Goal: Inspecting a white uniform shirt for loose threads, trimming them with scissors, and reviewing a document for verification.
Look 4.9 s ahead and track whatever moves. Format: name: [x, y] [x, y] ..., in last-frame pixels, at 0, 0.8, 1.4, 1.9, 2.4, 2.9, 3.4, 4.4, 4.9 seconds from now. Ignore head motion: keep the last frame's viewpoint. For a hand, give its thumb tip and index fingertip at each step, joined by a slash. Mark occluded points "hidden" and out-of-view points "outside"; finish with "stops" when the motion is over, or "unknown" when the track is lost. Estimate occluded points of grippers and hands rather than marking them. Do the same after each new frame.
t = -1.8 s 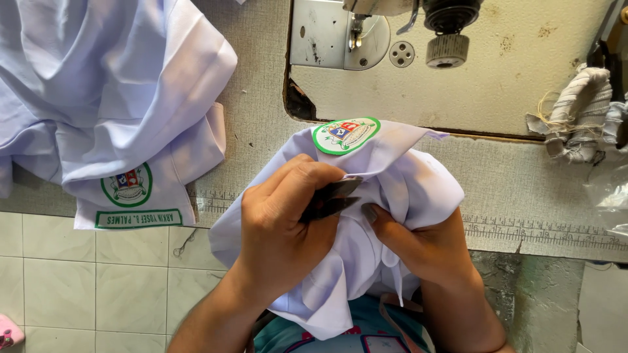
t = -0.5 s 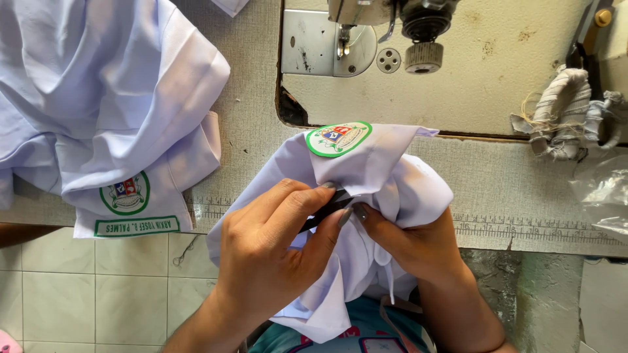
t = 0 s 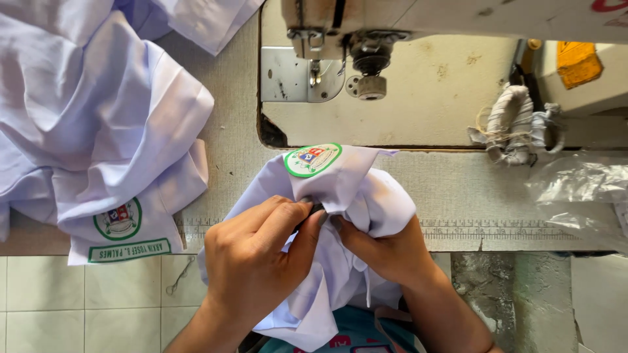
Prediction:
white uniform shirt with green crest, no name tag: [329, 235] [330, 244] [331, 239] [329, 246] [330, 236] [326, 244] [320, 247] [312, 249] [310, 251]
black thread snips: [309, 213] [307, 218] [292, 235] [298, 231] [312, 221] [303, 221] [290, 230] [270, 211] [246, 202]
left hand: [315, 207]/[306, 220] [315, 207]/[319, 203] [306, 233]/[304, 211] [313, 226]/[304, 212] [316, 217]/[308, 215] [307, 215]/[301, 226] [304, 221]/[296, 218] [297, 202]/[293, 200] [271, 193]/[267, 188]
right hand: [339, 220]/[336, 190] [339, 218]/[330, 182] [341, 213]/[334, 186] [337, 218]/[329, 187] [336, 222]/[332, 190] [339, 219]/[332, 192] [339, 223]/[331, 196] [327, 241]/[325, 195] [332, 224]/[326, 195]

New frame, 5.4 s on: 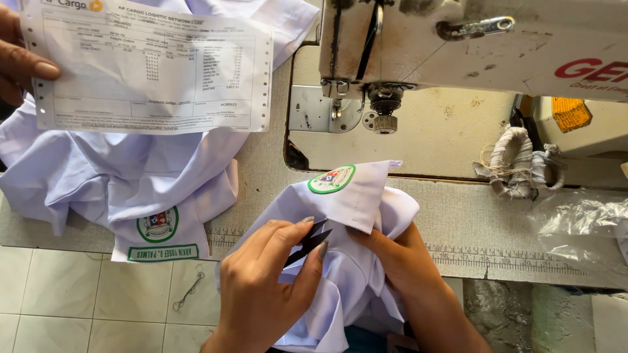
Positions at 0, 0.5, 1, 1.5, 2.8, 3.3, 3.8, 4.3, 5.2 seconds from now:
white uniform shirt with green crest, no name tag: [339, 257] [342, 260] [333, 245] [348, 240] [331, 235] [325, 238] [319, 242] stops
black thread snips: [305, 246] [319, 236] [315, 233] [317, 238] [306, 164] stops
printed cargo receipt: [149, 69] [149, 69] [149, 69] [149, 69] [149, 69] [182, 85] [157, 47] [160, 44] [133, 58]
left hand: [315, 244]/[310, 226] [323, 232]/[318, 224] [331, 220]/[330, 224] [341, 219]/[339, 209] [185, 147]/[196, 149] [132, 117]/[118, 109] [108, 115]/[71, 101] [104, 131]/[40, 95] [98, 157]/outside
right hand: [353, 228]/[352, 199] [348, 233]/[345, 208] [343, 236]/[340, 211] [350, 230]/[340, 200] [352, 227]/[344, 194] [352, 230]/[345, 197] stops

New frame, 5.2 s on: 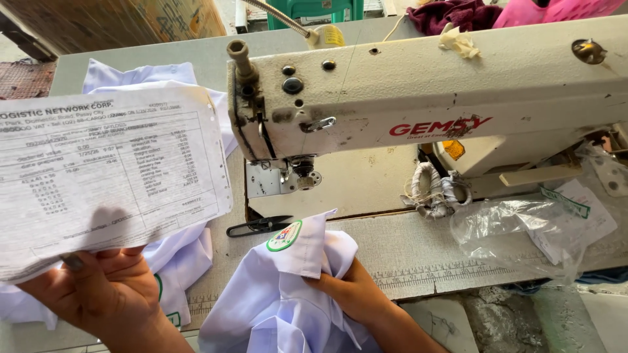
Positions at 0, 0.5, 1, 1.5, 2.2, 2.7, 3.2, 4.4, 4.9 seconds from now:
white uniform shirt with green crest, no name tag: [280, 294] [282, 295] [282, 301] [281, 307] [299, 293] [312, 286] [301, 296] [299, 312] [288, 317]
printed cargo receipt: [103, 175] [104, 169] [97, 163] [135, 176] [142, 167] stops
left hand: [78, 249]/[6, 234] [79, 237]/[18, 230] [81, 223]/[40, 212] [97, 203]/[89, 197] [280, 250]/[279, 250] [303, 262]/[301, 261] [225, 237]/[227, 238] [265, 303]/[275, 295] [239, 292]/[244, 290]
right hand: [306, 274]/[302, 247] [309, 274]/[304, 247] [306, 276]/[301, 245] [305, 272]/[301, 244] [311, 267]/[308, 251] [348, 291]/[358, 255] [357, 268]/[336, 246] [349, 282]/[348, 294] [299, 238]/[286, 237]

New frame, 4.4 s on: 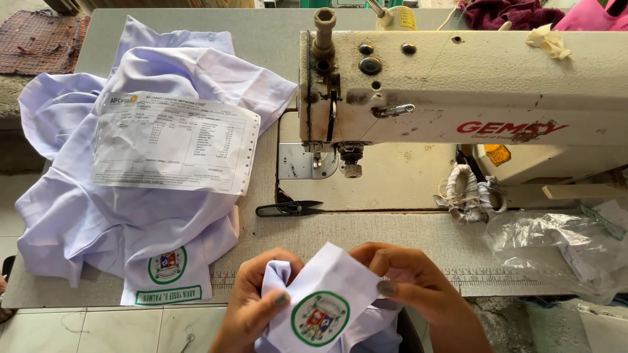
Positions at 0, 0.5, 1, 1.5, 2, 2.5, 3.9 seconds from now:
white uniform shirt with green crest, no name tag: [324, 309] [308, 312] [281, 309] [251, 279] [270, 271] [276, 276] [251, 281]
black thread snips: [289, 209] [289, 209] [371, 190] [395, 196] stops
left hand: [290, 296]/[296, 288] [261, 280]/[264, 278] [250, 265]/[258, 258] [289, 206]/[292, 205] [293, 179]/[296, 176] [302, 171]/[298, 173] outside/[187, 345]
right hand: [380, 285]/[376, 296] [328, 233]/[314, 230] [348, 225]/[347, 197] [310, 269]/[312, 260] [323, 232]/[332, 197] [319, 216]/[319, 182] outside/[292, 349]

